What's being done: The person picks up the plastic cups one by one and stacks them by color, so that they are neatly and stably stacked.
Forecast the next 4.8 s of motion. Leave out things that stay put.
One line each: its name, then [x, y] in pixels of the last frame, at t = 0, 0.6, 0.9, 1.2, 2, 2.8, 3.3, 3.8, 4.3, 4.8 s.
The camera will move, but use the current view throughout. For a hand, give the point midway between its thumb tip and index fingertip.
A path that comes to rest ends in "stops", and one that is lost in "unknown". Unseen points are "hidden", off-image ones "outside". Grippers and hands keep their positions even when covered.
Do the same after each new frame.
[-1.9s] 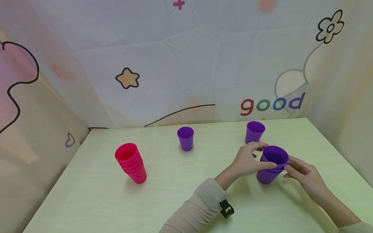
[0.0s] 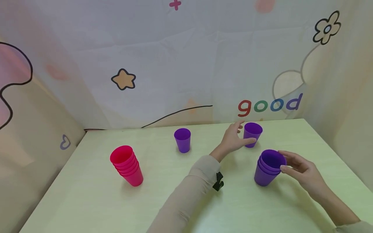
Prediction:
purple plastic cup: [252, 134] [252, 134] [253, 134] [254, 134] [257, 135] [250, 138] [245, 143] [245, 149] [243, 153] [243, 154]
left hand: [247, 128] [249, 127] [251, 127] [252, 128] [254, 130] [249, 133] [244, 137] [244, 143] [241, 146] [241, 147]

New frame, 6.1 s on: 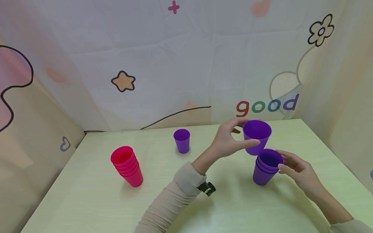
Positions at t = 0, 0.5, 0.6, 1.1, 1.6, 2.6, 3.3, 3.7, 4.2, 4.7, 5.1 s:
purple plastic cup: [256, 136] [270, 140] [271, 141] [270, 147] [271, 152] [271, 157] stops
left hand: [252, 130] [264, 133] [265, 134] [265, 140] [266, 147] [266, 152] [266, 153] [255, 150] [228, 150] [210, 146] [195, 141]

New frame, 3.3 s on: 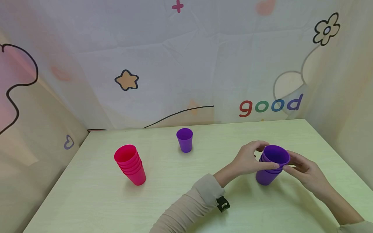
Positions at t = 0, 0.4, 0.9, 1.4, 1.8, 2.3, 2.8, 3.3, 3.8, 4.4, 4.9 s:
purple plastic cup: [185, 140] [185, 140] [185, 140] [185, 140] [185, 140] [185, 140] [185, 140] [186, 140] [186, 139] [190, 139] [197, 138]
left hand: [270, 153] [259, 150] [231, 149] [213, 145] [198, 141] [184, 136] [185, 134] [186, 133] [186, 132] [191, 132] [197, 132]

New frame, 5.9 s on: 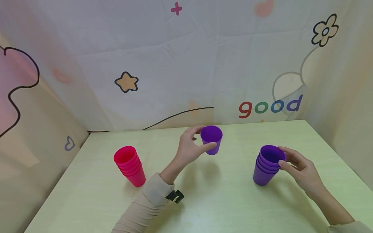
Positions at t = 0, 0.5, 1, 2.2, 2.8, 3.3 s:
purple plastic cup: [212, 140] [223, 139] [236, 136] [274, 137] [274, 144] [275, 151]
left hand: [212, 134] [222, 134] [234, 131] [269, 130] [269, 137] [268, 142]

